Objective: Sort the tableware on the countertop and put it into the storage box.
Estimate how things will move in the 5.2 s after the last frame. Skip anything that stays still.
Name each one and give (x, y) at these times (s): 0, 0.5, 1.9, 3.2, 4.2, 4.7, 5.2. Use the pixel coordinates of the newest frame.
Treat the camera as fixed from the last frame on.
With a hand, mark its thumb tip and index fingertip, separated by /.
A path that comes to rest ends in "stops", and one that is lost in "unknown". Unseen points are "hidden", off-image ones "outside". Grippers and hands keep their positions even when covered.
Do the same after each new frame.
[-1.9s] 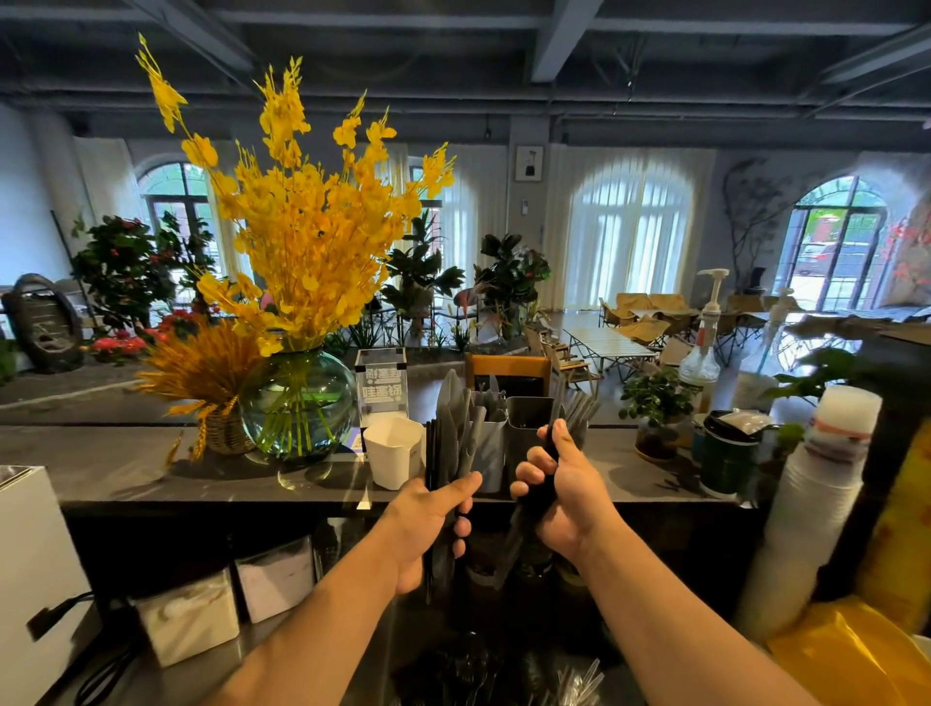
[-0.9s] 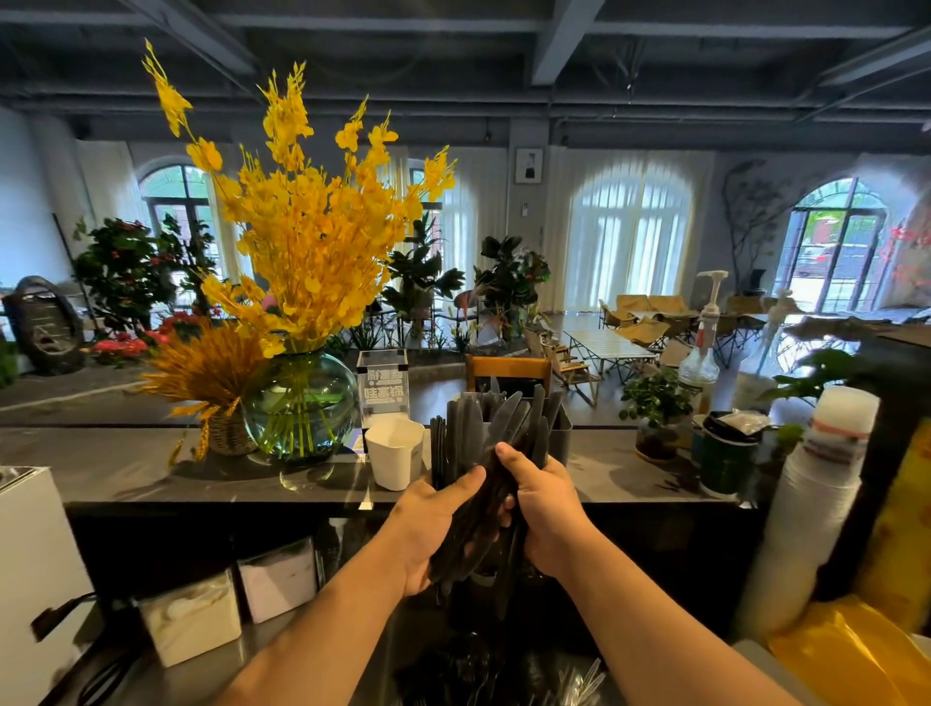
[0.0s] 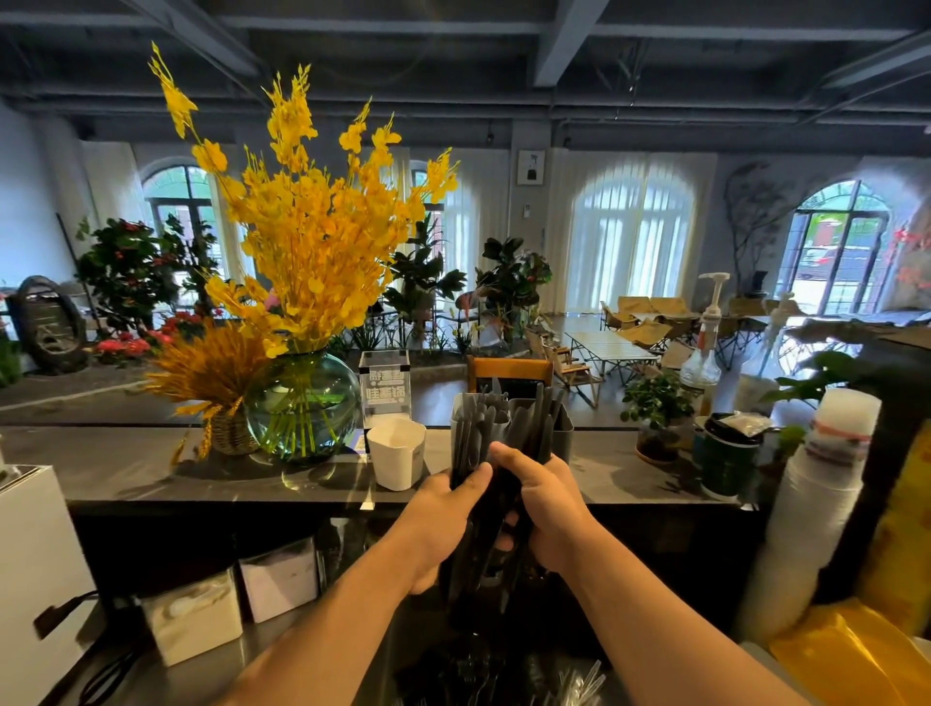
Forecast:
bunch of black plastic knives: (495, 473) (498, 484) (491, 501) (499, 510) (512, 507) (510, 513) (507, 519)
left hand: (487, 463)/(505, 485) (471, 467)/(500, 475) (480, 485)/(507, 499) (500, 509)/(521, 520) (521, 497)/(511, 515) (507, 526)/(506, 531) (535, 518)/(533, 509)
right hand: (491, 448)/(481, 472) (533, 434)/(522, 444) (504, 466)/(488, 477) (503, 469)/(503, 494) (532, 453)/(504, 459) (522, 477)/(508, 488) (517, 469)/(486, 485)

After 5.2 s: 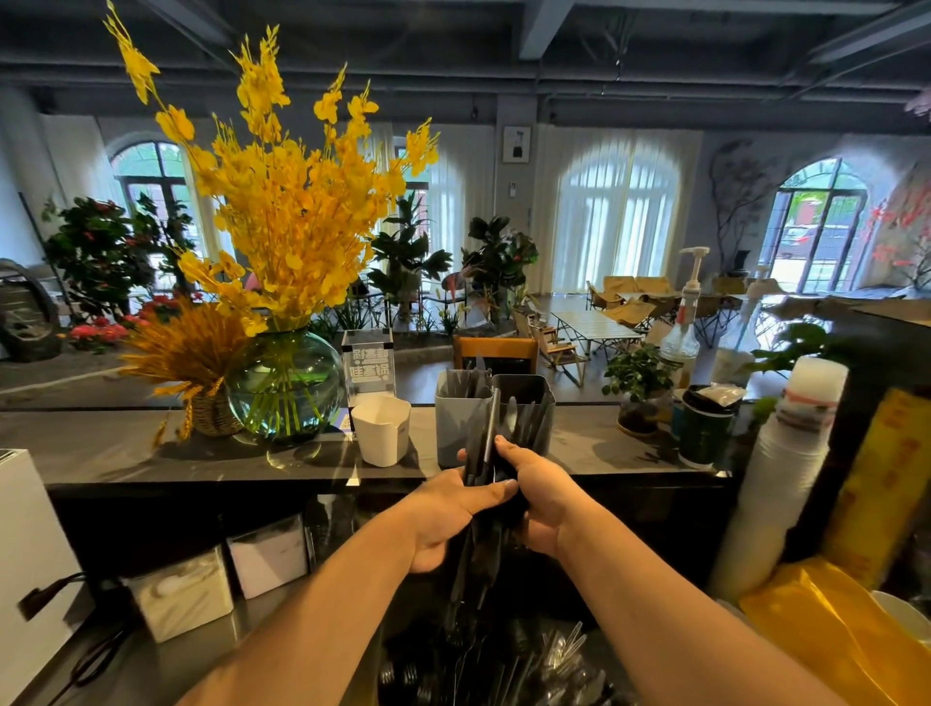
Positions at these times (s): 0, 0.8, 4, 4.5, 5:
bunch of black plastic knives: (489, 488) (485, 473) (481, 297) (482, 329) (467, 380)
left hand: (515, 486)/(514, 478) (497, 467)/(475, 471) (476, 314)/(482, 319) (472, 322)/(483, 335) (455, 313)/(473, 330)
right hand: (498, 439)/(468, 456) (492, 416)/(470, 441) (465, 303)/(461, 306) (469, 309)/(462, 331) (486, 308)/(464, 330)

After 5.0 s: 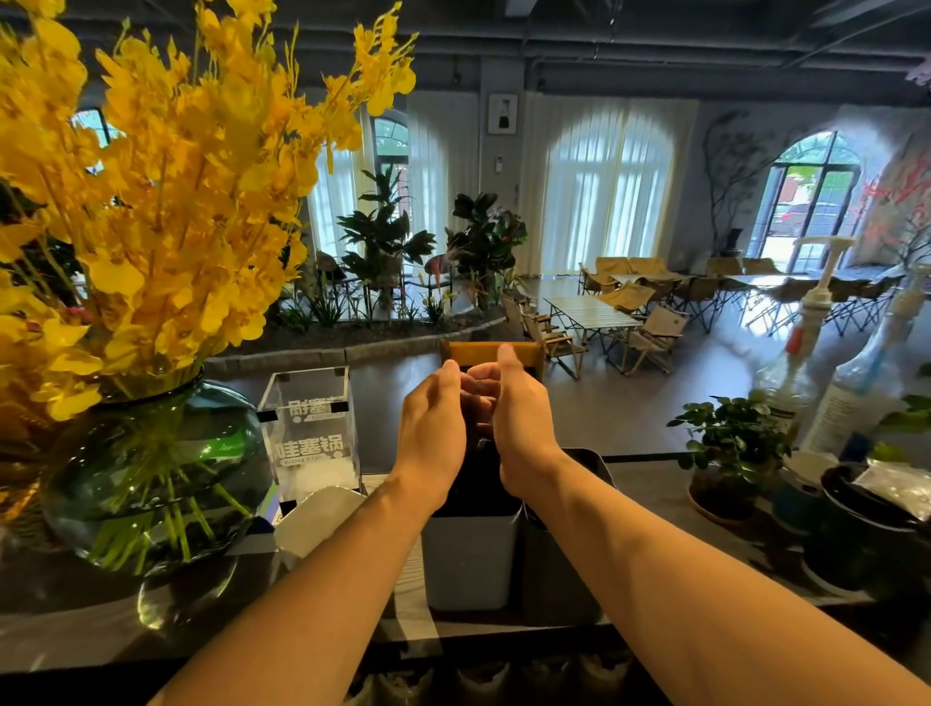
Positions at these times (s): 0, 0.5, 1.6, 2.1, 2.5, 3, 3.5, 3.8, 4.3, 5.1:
left hand: (451, 361)/(484, 389) (441, 402)/(465, 394) (461, 494)/(473, 512) outside outside outside outside outside outside outside
right hand: (505, 349)/(467, 382) (484, 370)/(464, 386) (520, 495)/(500, 488) outside outside outside outside outside outside outside

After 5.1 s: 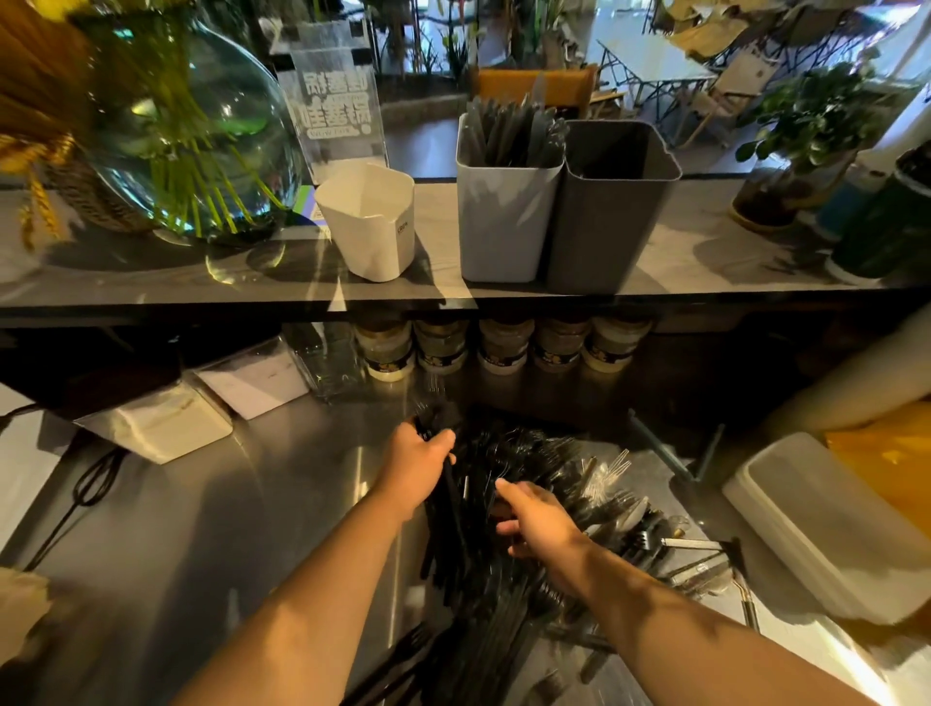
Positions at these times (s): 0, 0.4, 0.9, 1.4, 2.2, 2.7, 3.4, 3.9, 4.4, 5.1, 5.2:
bunch of black plastic forks: (441, 466) (465, 426) (529, 427) (666, 425) (785, 342) (785, 369) (759, 340) (744, 337) (713, 250) (574, 206) (560, 197)
left hand: (449, 440)/(452, 448) (466, 391)/(470, 398) (564, 410)/(533, 378) (723, 407)/(703, 371) (853, 363)/(885, 344) (854, 416)/(853, 407) (835, 386)/(813, 380) (792, 358)/(810, 353) (730, 251)/(732, 334) (561, 247)/(564, 281) (538, 235)/(540, 266)
right hand: (500, 479)/(491, 493) (519, 454)/(492, 474) (560, 460)/(514, 463) (702, 468)/(639, 454) (921, 326)/(773, 339) (853, 358)/(770, 365) (814, 349)/(757, 354) (838, 288)/(792, 290) (736, 210)/(738, 212) (585, 185)/(599, 193) (579, 176)/(595, 187)

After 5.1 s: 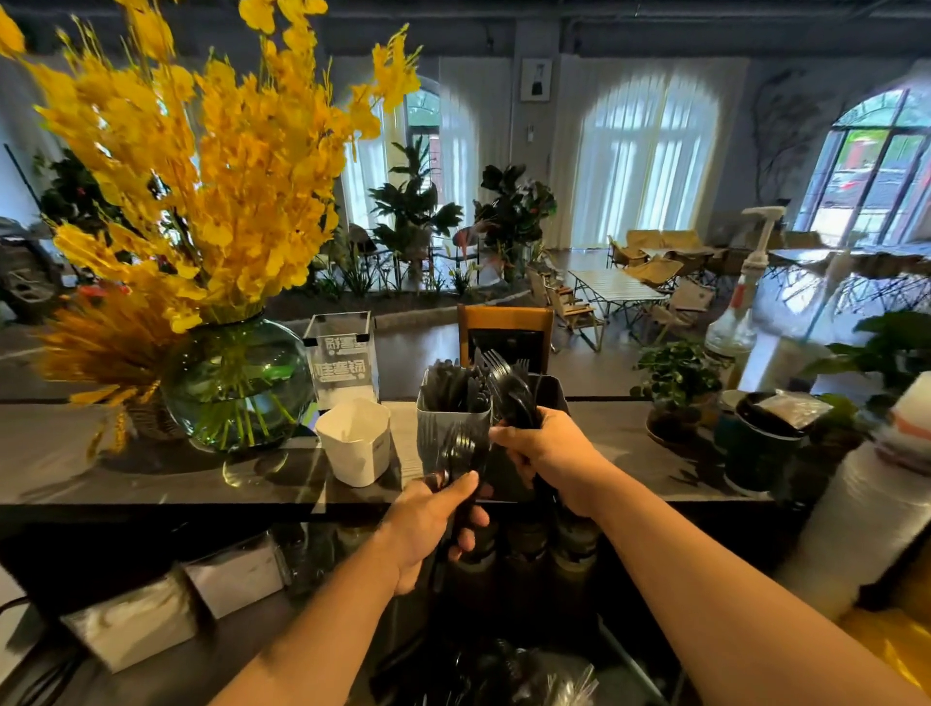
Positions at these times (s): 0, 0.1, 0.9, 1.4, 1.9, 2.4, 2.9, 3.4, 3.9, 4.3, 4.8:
bunch of black plastic forks: (495, 440) (487, 432) (498, 352) (546, 349) (540, 371) (535, 397) stops
left hand: (478, 474)/(482, 499) (464, 463)/(468, 485) (404, 424)/(416, 435) (514, 335)/(524, 351) (538, 322)/(535, 341) (537, 330)/(540, 356) (544, 327)/(558, 327) (535, 381)/(544, 390) (507, 564)/(508, 582) (448, 685)/outside outside
right hand: (493, 432)/(503, 437) (491, 425)/(501, 432) (470, 347)/(472, 361) (561, 310)/(556, 337) (536, 335)/(546, 334) (553, 335)/(537, 357) (579, 337)/(562, 342) (589, 415)/(575, 411) (556, 579)/(532, 579) outside outside

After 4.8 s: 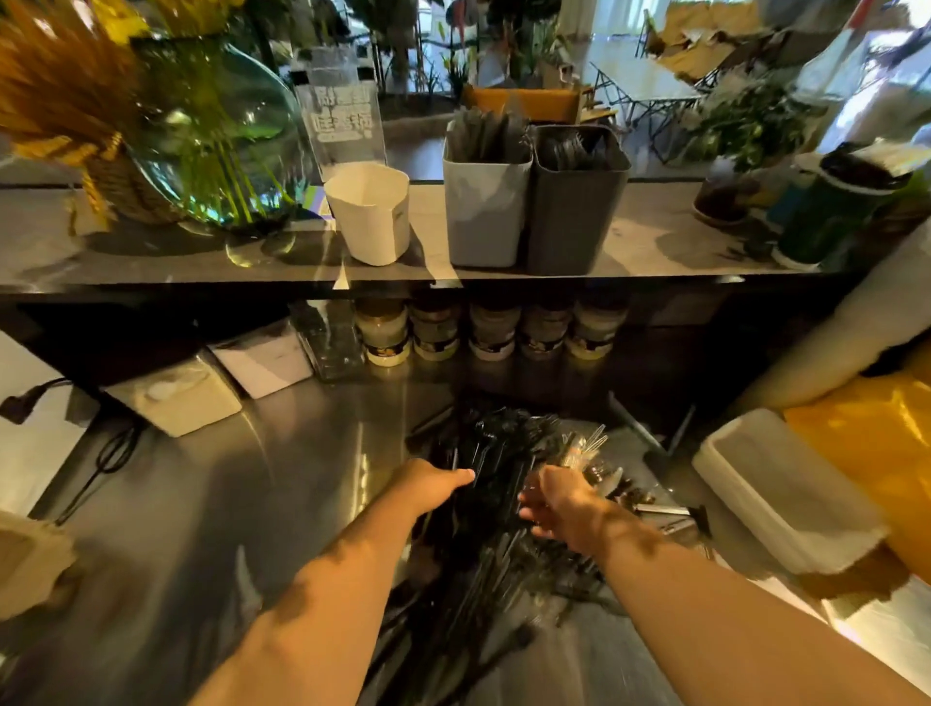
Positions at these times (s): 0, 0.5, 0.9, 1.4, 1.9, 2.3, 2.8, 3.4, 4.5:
bunch of black plastic forks: (473, 473) (473, 473) (483, 468) (481, 460) (471, 442) (479, 413) (498, 389) (592, 373) (720, 224)
left hand: (479, 473)/(440, 477) (485, 481)/(437, 469) (484, 478)/(468, 466) (483, 475)/(470, 468) (474, 448)/(460, 444) (482, 420)/(466, 419) (501, 412)/(509, 414) (624, 409)/(608, 399) (790, 291)/(770, 297)
right hand: (536, 484)/(523, 489) (502, 469)/(494, 491) (521, 459)/(506, 481) (524, 459)/(511, 479) (529, 450)/(520, 464) (539, 428)/(525, 440) (523, 408)/(504, 442) (639, 349)/(635, 367) (867, 151)/(824, 161)

